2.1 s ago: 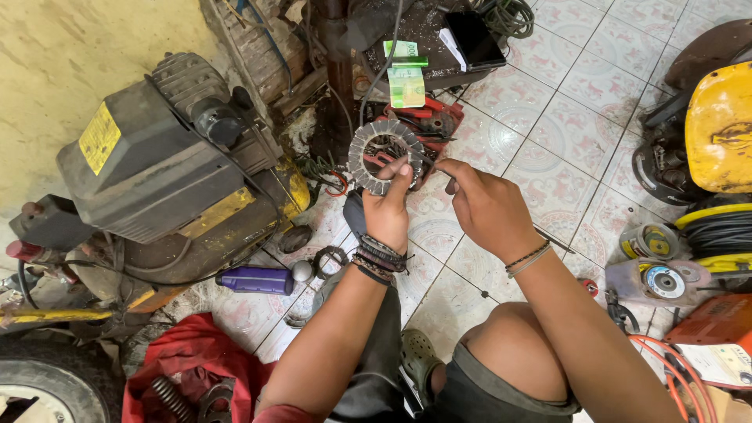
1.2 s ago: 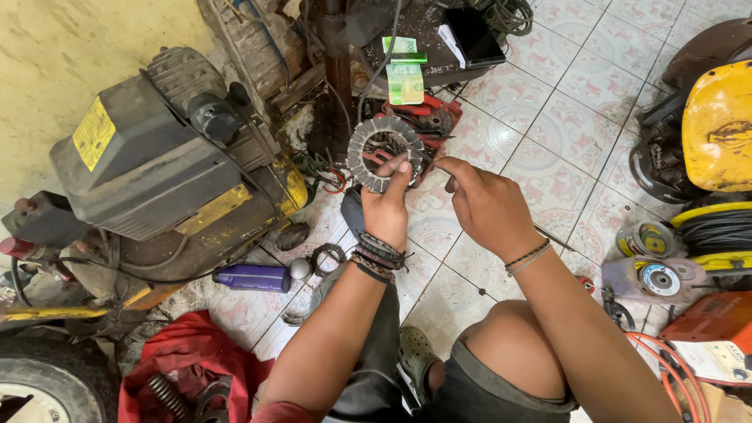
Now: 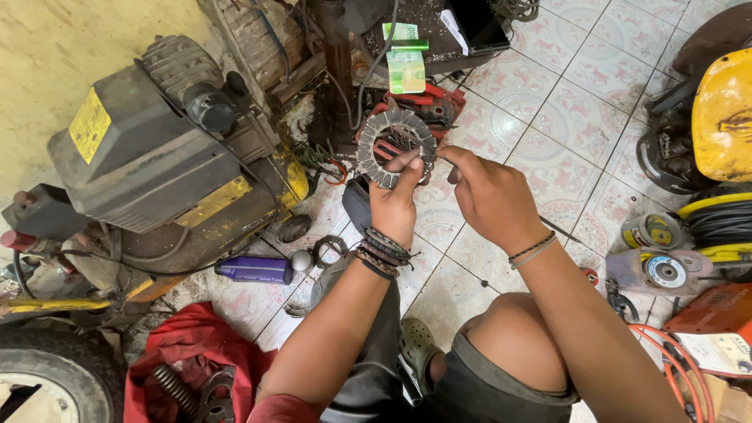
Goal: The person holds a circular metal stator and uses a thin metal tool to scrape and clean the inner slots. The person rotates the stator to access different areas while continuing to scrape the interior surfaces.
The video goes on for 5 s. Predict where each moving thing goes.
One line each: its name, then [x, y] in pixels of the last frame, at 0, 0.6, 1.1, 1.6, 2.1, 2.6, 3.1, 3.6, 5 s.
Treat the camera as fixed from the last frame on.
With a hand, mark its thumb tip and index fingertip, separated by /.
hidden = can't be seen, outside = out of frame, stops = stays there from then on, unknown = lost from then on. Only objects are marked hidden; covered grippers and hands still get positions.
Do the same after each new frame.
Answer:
grey slotted metal ring (stator): [396, 148] [394, 148] [388, 148] [395, 150] [389, 149] [401, 154] [390, 149] [398, 153] [374, 150]
left hand: [413, 161]/[414, 149] [412, 162]/[411, 151] [408, 160]/[409, 149] [414, 162]/[415, 151] [411, 162]/[411, 150] [420, 164]/[423, 154] [412, 161]/[414, 151] [419, 165]/[422, 154] [394, 162]/[395, 153]

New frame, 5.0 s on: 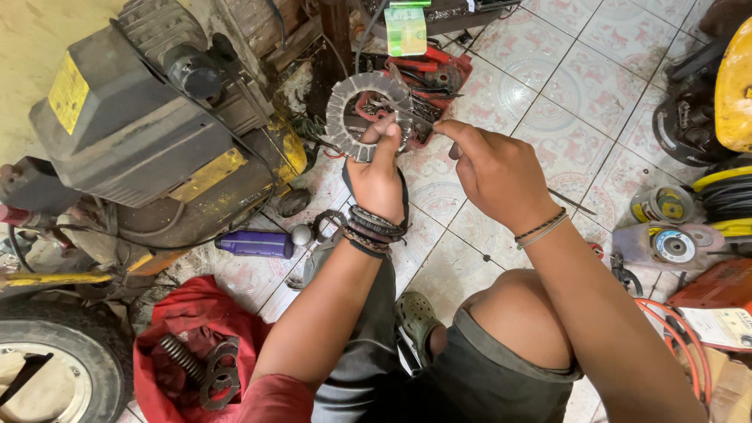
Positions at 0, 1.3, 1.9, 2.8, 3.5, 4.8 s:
grey slotted metal ring (stator): [369, 116] [416, 125] [432, 121] [399, 118] [407, 122] [411, 126]
thin metal scraping blade: [430, 125] [492, 157] [493, 153] [449, 144] [451, 143] [458, 149]
left hand: [391, 130]/[392, 120] [437, 148]/[435, 136] [448, 149]/[448, 139] [419, 144]/[420, 132] [428, 146]/[430, 135] [432, 149]/[437, 142]
right hand: [470, 146]/[441, 129] [532, 173]/[508, 161] [510, 172]/[497, 155] [472, 177]/[456, 149] [477, 179]/[458, 147] [484, 186]/[465, 154]

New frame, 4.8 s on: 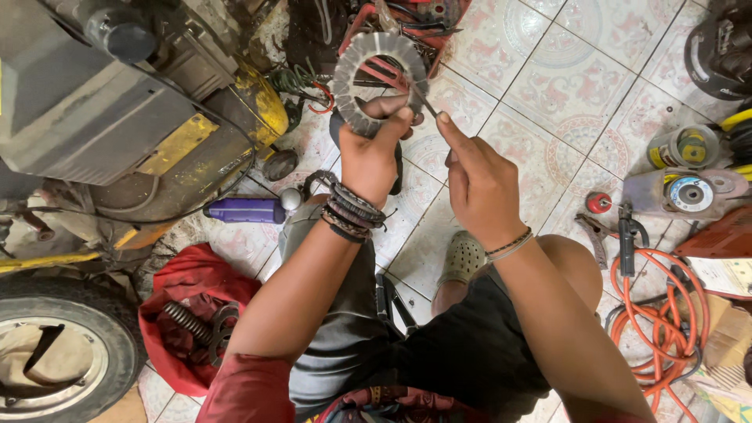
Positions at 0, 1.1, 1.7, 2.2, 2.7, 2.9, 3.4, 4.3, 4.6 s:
grey slotted metal ring (stator): [380, 82] [382, 84] [392, 91] [382, 86] [384, 85] [403, 96] [407, 97] [393, 90] [386, 89]
left hand: [406, 110]/[412, 101] [406, 112]/[410, 103] [418, 118]/[421, 112] [405, 114]/[409, 108] [410, 111]/[417, 103] [427, 121]/[430, 115] [432, 124]/[435, 117] [418, 116]/[421, 108] [412, 113]/[413, 106]

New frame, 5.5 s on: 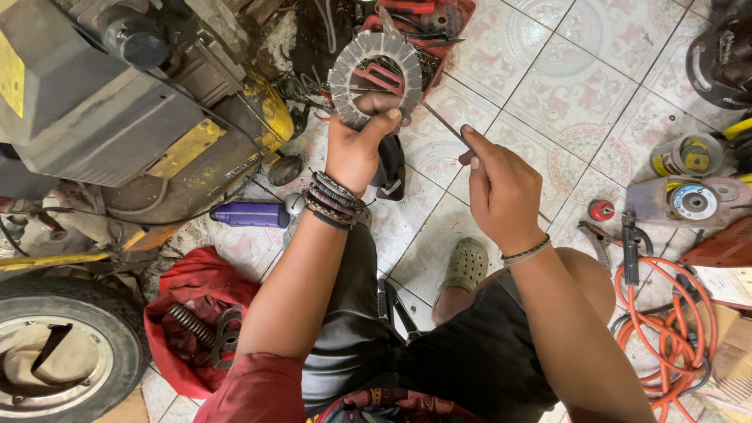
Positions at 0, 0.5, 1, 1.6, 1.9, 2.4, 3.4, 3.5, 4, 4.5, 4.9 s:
grey slotted metal ring (stator): [375, 80] [403, 95] [405, 96] [393, 92] [393, 91] [396, 96] [403, 101] [406, 104] [405, 104] [403, 101] [386, 87]
thin metal scraping blade: [452, 130] [470, 127] [457, 134] [458, 132] [470, 137] [475, 139] [478, 142] [478, 142] [481, 143] [479, 142] [491, 131]
left hand: [394, 112]/[399, 103] [412, 127]/[419, 119] [414, 127]/[421, 122] [409, 127]/[414, 118] [406, 128]/[411, 118] [409, 131]/[413, 120] [414, 140]/[418, 128] [420, 141]/[424, 129] [417, 141]/[420, 131] [415, 137]/[419, 127] [405, 122]/[410, 110]
right hand: [485, 155]/[464, 130] [498, 147]/[477, 122] [486, 150]/[462, 129] [490, 148]/[464, 131] [501, 148]/[475, 137] [511, 150]/[480, 136] [516, 152]/[484, 140] [513, 152]/[484, 140] [518, 152]/[488, 140] [515, 154]/[485, 142] [515, 147]/[494, 124]

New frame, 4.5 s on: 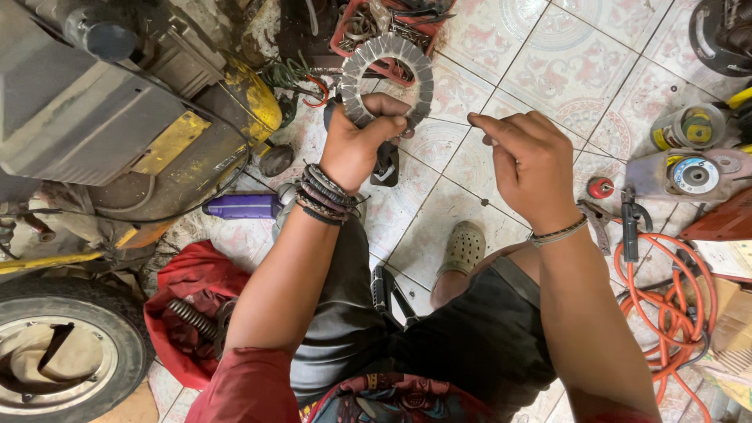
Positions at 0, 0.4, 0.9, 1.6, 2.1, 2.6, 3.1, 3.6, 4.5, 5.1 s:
grey slotted metal ring (stator): [387, 83] [367, 69] [357, 64] [361, 64] [360, 66] [356, 64] [372, 73] [365, 73] [380, 77] [391, 82]
thin metal scraping blade: [466, 125] [478, 112] [434, 107] [425, 103] [421, 101] [421, 101] [422, 99] [418, 98] [460, 119] [460, 122]
left hand: [400, 121]/[405, 111] [389, 106]/[393, 93] [384, 91]/[389, 86] [388, 93]/[391, 84] [390, 93]/[393, 87] [385, 91]/[387, 90] [398, 99]/[402, 91] [391, 100]/[391, 93] [394, 113]/[400, 109] [404, 121]/[407, 110]
right hand: [504, 135]/[472, 124] [503, 128]/[481, 104] [460, 143]/[445, 105] [458, 148]/[437, 109] [457, 148]/[433, 109] [455, 149]/[433, 109] [457, 145]/[431, 106] [454, 143]/[427, 105] [488, 132]/[465, 114] [494, 129]/[464, 117]

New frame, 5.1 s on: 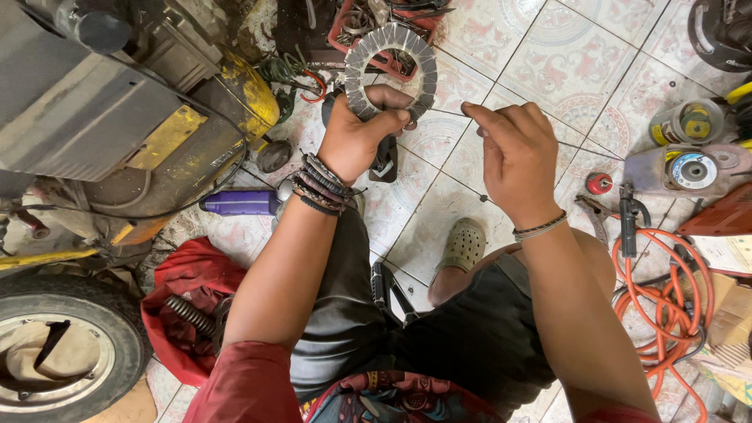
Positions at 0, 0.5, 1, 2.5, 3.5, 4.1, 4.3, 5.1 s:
grey slotted metal ring (stator): [390, 74] [365, 59] [371, 58] [367, 55] [388, 63] [336, 47] [341, 48] [412, 82]
thin metal scraping blade: [461, 114] [497, 97] [455, 111] [437, 98] [443, 97] [430, 116] [455, 108] [458, 110]
left hand: [404, 113]/[406, 103] [385, 97]/[389, 90] [395, 92]/[397, 77] [398, 79]/[395, 67] [415, 88]/[416, 78] [366, 73]/[365, 61] [373, 77]/[371, 62] [423, 114]/[428, 103]
right hand: [495, 121]/[465, 109] [520, 114]/[502, 95] [472, 128]/[456, 104] [465, 135]/[447, 97] [467, 133]/[450, 90] [459, 143]/[436, 110] [475, 133]/[460, 102] [487, 130]/[462, 118]

